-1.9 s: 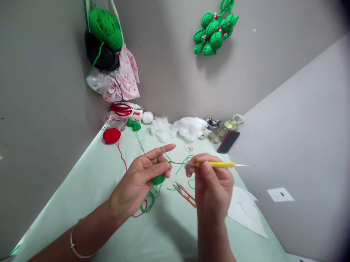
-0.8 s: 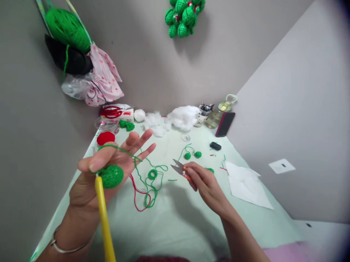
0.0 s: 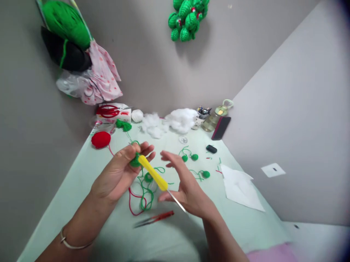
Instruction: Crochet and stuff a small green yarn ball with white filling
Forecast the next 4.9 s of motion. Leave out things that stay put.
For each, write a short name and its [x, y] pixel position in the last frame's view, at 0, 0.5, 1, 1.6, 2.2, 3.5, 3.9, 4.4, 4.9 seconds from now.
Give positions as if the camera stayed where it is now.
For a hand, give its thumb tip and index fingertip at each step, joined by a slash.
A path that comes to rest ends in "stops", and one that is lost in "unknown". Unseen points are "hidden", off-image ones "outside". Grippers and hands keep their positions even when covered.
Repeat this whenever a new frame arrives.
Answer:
yellow-handled crochet hook: [153, 173] [197, 177] [180, 180] [184, 174] [184, 180] [208, 140] [190, 140] stops
small green crocheted ball: [135, 159] [148, 185] [145, 187] [153, 180] [153, 178] [205, 148] hidden hidden hidden
left hand: [140, 146]/[137, 156] [164, 181]/[161, 188] [156, 182]/[158, 187] [158, 177]/[162, 175] [156, 174]/[156, 180] [165, 183]/[166, 184] [164, 180]/[164, 182] [162, 179]/[163, 181] [160, 178]/[161, 180]
right hand: [156, 203]/[159, 155] [196, 163]/[189, 150] [164, 177]/[165, 190] [179, 160]/[181, 173] [176, 167]/[177, 182] [204, 140]/[200, 141] [188, 140]/[186, 137] [186, 141]/[187, 139] [189, 140]/[188, 141]

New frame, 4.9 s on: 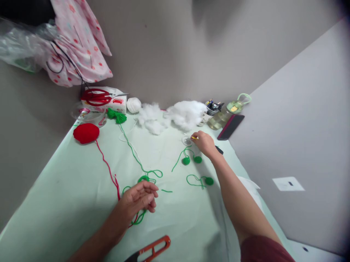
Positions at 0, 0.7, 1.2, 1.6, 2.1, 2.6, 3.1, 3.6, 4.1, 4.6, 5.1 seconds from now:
yellow-handled crochet hook: [195, 138] [194, 162] [188, 195] [170, 209] [170, 205] [169, 201] [170, 197] [169, 197] [169, 196] [168, 200] [168, 201]
left hand: [156, 192]/[157, 191] [157, 194]/[157, 193] [155, 204]/[153, 204] [158, 210]/[161, 207] [159, 207]/[162, 203] [158, 204]/[159, 204] [159, 205]/[160, 205] [163, 207]/[158, 212] [163, 207]/[159, 210] [158, 200]/[155, 201] [160, 206]/[162, 198]
right hand: [193, 139]/[191, 140] [182, 163]/[182, 166] [164, 203]/[166, 175] [153, 215]/[151, 201] [154, 214]/[152, 202] [155, 208]/[151, 200] [163, 200]/[152, 201] [161, 205]/[156, 203] [160, 204]/[157, 199] [154, 204]/[156, 204] [158, 207]/[159, 207]

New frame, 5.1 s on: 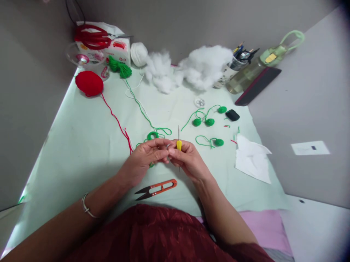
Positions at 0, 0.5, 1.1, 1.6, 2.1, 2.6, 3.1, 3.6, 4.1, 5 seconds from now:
left hand: [171, 150]/[172, 145] [174, 157]/[174, 152] [172, 153]/[169, 147] [172, 152]/[167, 148] [172, 153]/[166, 149] [167, 147]/[162, 138] [166, 149]/[168, 146] [165, 150]/[171, 146] [164, 149]/[169, 145] [164, 149]/[166, 145]
right hand: [168, 149]/[169, 152] [168, 156]/[169, 160] [166, 150]/[169, 154] [166, 151]/[169, 154] [166, 151]/[170, 156] [167, 144]/[166, 150] [165, 148]/[165, 153] stops

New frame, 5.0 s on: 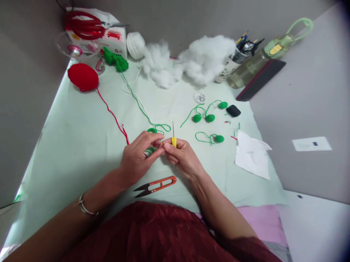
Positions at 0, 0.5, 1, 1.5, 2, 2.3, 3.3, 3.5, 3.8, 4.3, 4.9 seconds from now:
left hand: [163, 146]/[165, 142] [162, 146]/[164, 145] [162, 146]/[161, 135] [160, 146]/[162, 131] [160, 146]/[162, 131] [160, 145]/[162, 139] [161, 144]/[162, 135] [163, 144]/[161, 140] [164, 142]/[161, 144] [164, 140]/[160, 144] [160, 136]/[157, 141]
right hand: [164, 144]/[162, 149] [163, 143]/[162, 149] [163, 142]/[162, 149] [163, 143]/[160, 149] [163, 142]/[156, 147] [163, 142]/[159, 148] [164, 139]/[160, 147] [164, 139]/[162, 149] [164, 139]/[165, 152] [163, 141]/[164, 144] [170, 137]/[165, 139]

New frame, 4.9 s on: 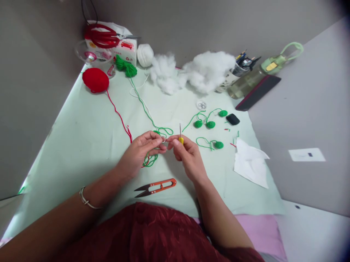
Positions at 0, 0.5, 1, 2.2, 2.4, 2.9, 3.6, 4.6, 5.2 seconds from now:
yellow-handled crochet hook: [181, 141] [181, 146] [179, 145] [178, 144] [177, 144] [176, 145] stops
left hand: [164, 138]/[161, 142] [167, 141]/[165, 147] [170, 144]/[171, 150] [163, 146]/[169, 150] [163, 146]/[168, 150] [164, 147]/[168, 151] [166, 148]/[168, 153] stops
right hand: [173, 139]/[168, 141] [166, 148]/[167, 141] [167, 148]/[166, 143] [168, 144]/[166, 145] [168, 144]/[165, 145] [168, 147]/[166, 148] [168, 147]/[165, 158] [167, 147]/[166, 156] [167, 146]/[167, 155]

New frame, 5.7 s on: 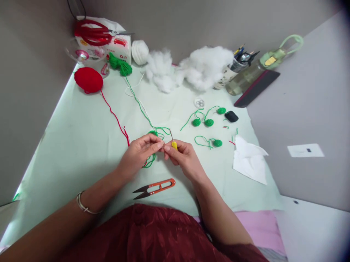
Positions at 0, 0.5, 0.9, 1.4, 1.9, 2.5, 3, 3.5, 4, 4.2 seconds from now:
yellow-handled crochet hook: [174, 146] [176, 147] [174, 151] [182, 138] [183, 132] stops
orange thread snips: [155, 188] [155, 188] [155, 188] [155, 188] [148, 191] [175, 157] [172, 153] [169, 155] [170, 158] [172, 160]
small metal ring: [164, 145] [165, 145] [163, 146] [162, 140] [160, 139] [158, 137] [158, 139] [159, 144] [160, 145] [160, 146]
left hand: [163, 143]/[163, 147] [165, 145]/[167, 150] [165, 147]/[165, 149] [162, 139]/[164, 143] [158, 137]/[155, 140] [158, 136]/[154, 135] [159, 137]/[156, 138] [162, 141]/[158, 142] [163, 144]/[158, 145] [164, 146]/[159, 147]
right hand: [164, 145]/[167, 157] [164, 147]/[167, 158] [163, 149]/[166, 161] [177, 140]/[175, 137] [153, 191]/[149, 191] [176, 142]/[159, 157] [168, 148]/[161, 156] [167, 151]/[161, 161] [168, 151]/[161, 165] [169, 150]/[162, 166]

